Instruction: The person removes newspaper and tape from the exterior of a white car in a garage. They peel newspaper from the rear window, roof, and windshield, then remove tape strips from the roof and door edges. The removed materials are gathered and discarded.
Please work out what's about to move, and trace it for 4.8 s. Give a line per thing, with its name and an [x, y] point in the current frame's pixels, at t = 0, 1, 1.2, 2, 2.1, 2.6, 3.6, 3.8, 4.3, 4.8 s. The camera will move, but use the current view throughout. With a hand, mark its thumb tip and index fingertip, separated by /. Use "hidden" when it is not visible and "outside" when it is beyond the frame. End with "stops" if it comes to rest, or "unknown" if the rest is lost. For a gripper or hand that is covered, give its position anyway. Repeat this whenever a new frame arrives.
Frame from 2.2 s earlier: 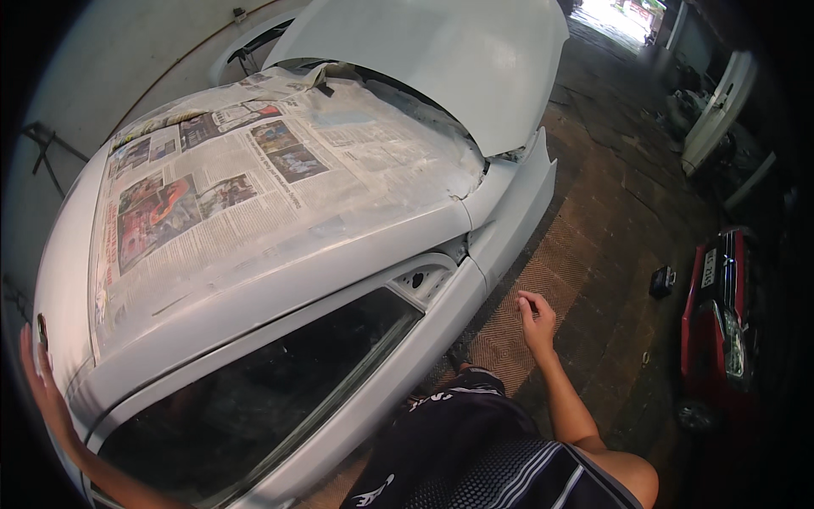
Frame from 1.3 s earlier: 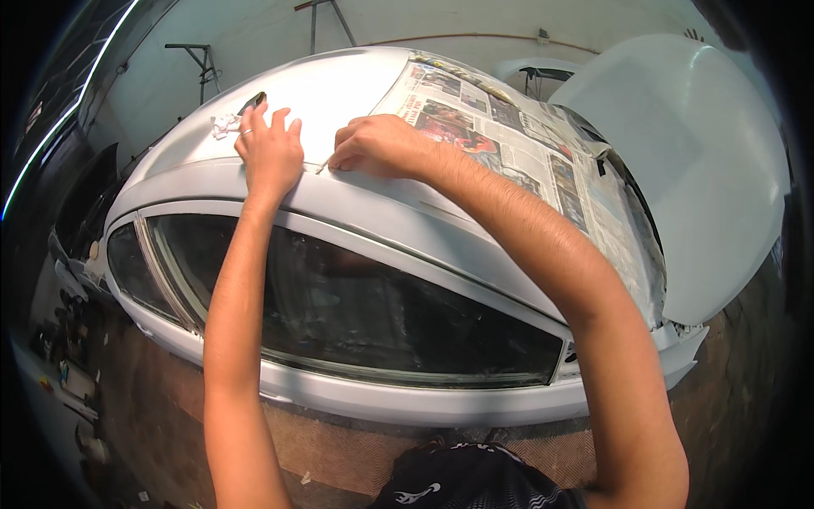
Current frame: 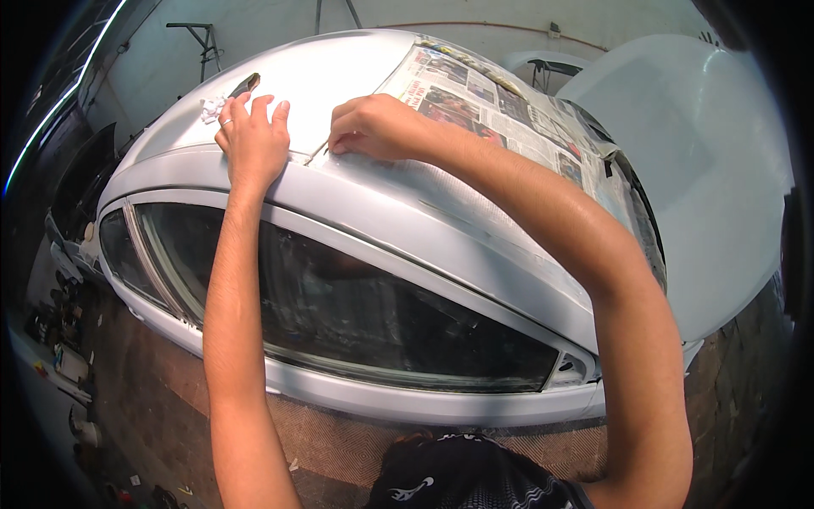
large newspaper masking sheet: [515, 140] [502, 139] [494, 154] [499, 151] [503, 153] [514, 159] [553, 199] [582, 212] [578, 218] [598, 226]
left hand: [283, 108]/[267, 101] [287, 108]/[271, 102] [280, 109]/[264, 104] [275, 113]/[259, 107] [272, 110]/[260, 102] [270, 111]/[257, 103] [263, 111]/[250, 104] [265, 111]/[251, 103] [258, 110]/[247, 105] [241, 110]/[232, 104]
right hand: [343, 148]/[339, 144] [349, 147]/[342, 141] [336, 168]/[333, 158] [321, 166]/[336, 161] [319, 164]/[335, 160] [343, 130]/[343, 139] [569, 150]/[589, 104] [477, 237]/[468, 207] [477, 235]/[477, 229] [579, 285]/[583, 262]

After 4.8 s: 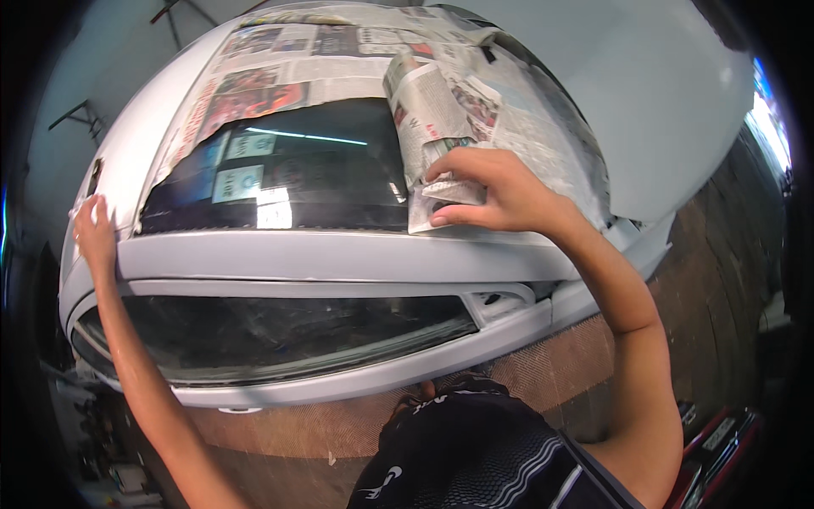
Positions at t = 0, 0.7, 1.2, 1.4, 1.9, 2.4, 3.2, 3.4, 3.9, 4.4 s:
large newspaper masking sheet: [458, 127] [520, 134] [498, 102] [500, 105] [495, 113] [481, 81] [545, 110] [559, 106] [560, 131] [574, 140]
left hand: [99, 200]/[93, 197] [105, 194]/[96, 191] [112, 189]/[103, 188] [115, 186]/[107, 183] [116, 187]/[109, 180] [221, 203]/[215, 162] [464, 239]/[467, 235] [458, 237]/[459, 234] [582, 151]/[573, 163] [606, 147]/[591, 103]
right hand: [443, 215]/[442, 182] [545, 179]/[575, 138] [472, 134]/[495, 99] [480, 129]/[493, 105] [497, 186]/[498, 180] [558, 164]/[553, 131] [536, 142]/[528, 110] [533, 143]/[527, 109] [564, 104]/[563, 80] [601, 116]/[571, 112]

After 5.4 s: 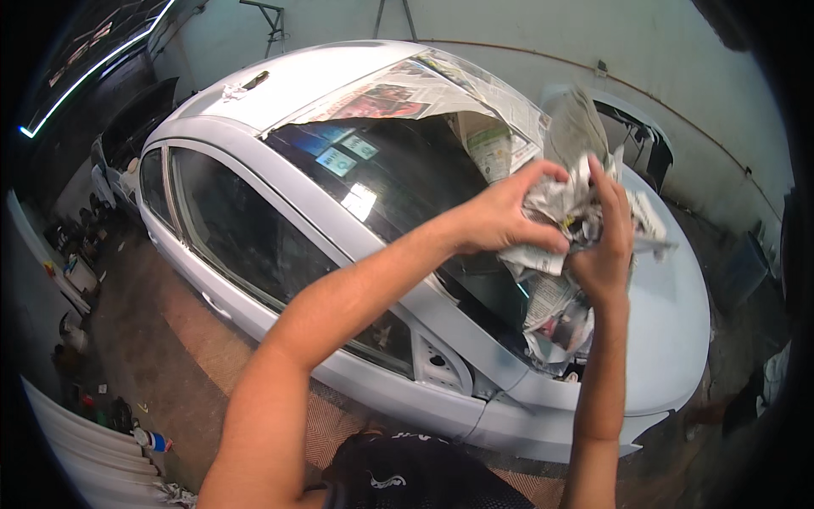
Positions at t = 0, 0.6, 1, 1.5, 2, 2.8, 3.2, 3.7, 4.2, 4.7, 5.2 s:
large newspaper masking sheet: [572, 216] [305, 54] [262, 56] [264, 60] [262, 62] [261, 61] [259, 61] stops
torn newspaper sheet: [426, 99] [426, 99] [466, 115] [451, 104] [454, 109] [448, 106] [451, 111] [466, 120] [484, 104] [504, 91] [561, 88]
left hand: [567, 251]/[567, 183] [252, 28]/[241, 14] [246, 69]/[221, 65] [248, 70]/[227, 63] [248, 69]/[228, 63] [247, 69]/[226, 63] [245, 69]/[224, 64] [241, 69]/[221, 65] [240, 70]/[216, 66] stops
right hand: [567, 228]/[587, 163] [285, 149]/[268, 144] [292, 110]/[290, 106] [279, 136]/[275, 132] [293, 124]/[292, 122] [282, 138]/[282, 132] [280, 116]/[284, 112] [345, 57]/[350, 62] [331, 86]/[342, 58] [410, 39]/[414, 39] outside

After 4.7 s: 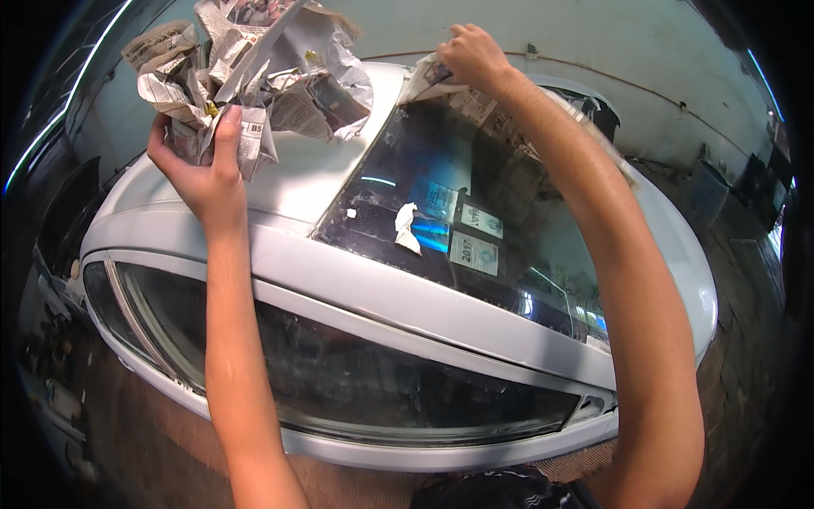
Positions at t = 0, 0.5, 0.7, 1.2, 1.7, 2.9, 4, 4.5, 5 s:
large newspaper masking sheet: [248, 83] [256, 82] [266, 79] [327, 89] [677, 251] outside [550, 508] outside outside
torn newspaper sheet: [490, 102] [543, 88] [613, 138] [607, 203] [662, 301] [442, 468] [532, 497] outside outside
left hand: [236, 108]/[173, 109] [230, 108]/[167, 108] [232, 111]/[168, 109] [254, 119]/[208, 101] [681, 309]/[668, 252] outside outside outside outside
right hand: [452, 57]/[455, 57] [577, 16]/[578, 16] [664, 62]/[663, 64] [607, 286]/[616, 269] [661, 316]/[657, 299] outside/[529, 495] [565, 501]/[559, 482] outside outside

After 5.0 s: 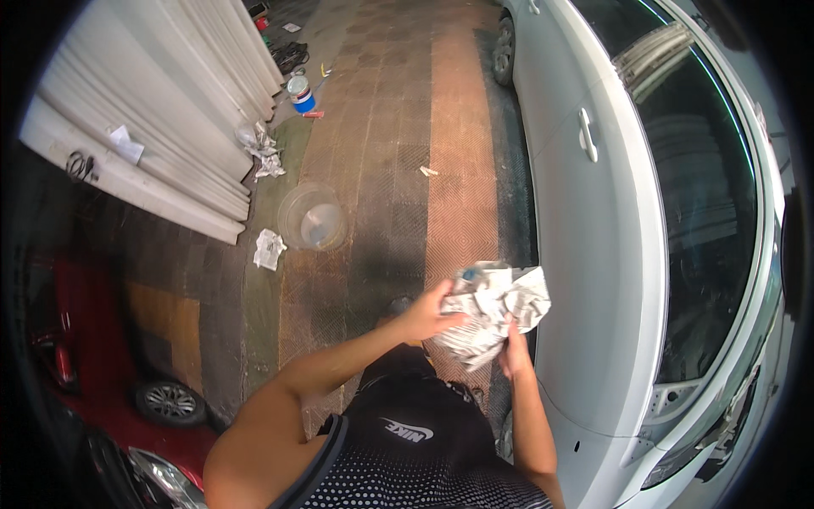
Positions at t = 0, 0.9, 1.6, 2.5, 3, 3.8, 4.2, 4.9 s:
short masking tape strip: hidden hidden [727, 381] hidden [769, 154] [768, 163] [633, 480] outside
small white paper scrap: [782, 254] [782, 254] [782, 254] [782, 254] [783, 255] [701, 449] [392, 494] [341, 491]
left hand: [462, 315]/[461, 286] [415, 275]/[423, 266] [726, 366]/[729, 379] unknown
right hand: [504, 318]/[493, 308] [423, 436]/[420, 440] [407, 463]/[405, 459] [557, 507]/[558, 506] [771, 253]/[778, 248] [693, 453]/[700, 446] [397, 497]/[394, 499] [349, 488]/[345, 487]

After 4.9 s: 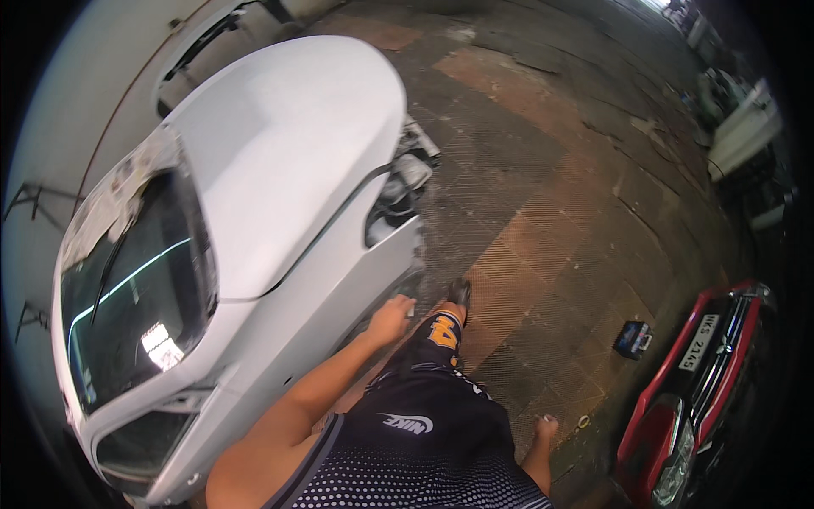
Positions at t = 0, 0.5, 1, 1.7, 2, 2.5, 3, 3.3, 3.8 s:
short masking tape strip: [410, 308] [480, 160] [433, 105] [388, 60] [336, 33] [284, 41] [214, 73] [187, 103] [163, 122]
small white paper scrap: [548, 419] [588, 324] hidden hidden hidden hidden hidden hidden hidden
left hand: [410, 320]/[413, 305] [478, 163]/[479, 160] [454, 122]/[452, 122] [393, 58]/[388, 61] [338, 30]/[334, 33] [285, 40]/[282, 42] [216, 70]/[212, 74] [187, 104]/[183, 107] [163, 125]/[159, 127]
right hand: [538, 418]/[544, 416] [588, 322]/[584, 320] [596, 191]/[596, 197] [480, 28]/[481, 31] [444, 33]/[446, 36] [330, 10]/[333, 12] [269, 50]/[274, 51] [243, 77]/[248, 77] [129, 162]/[130, 165]

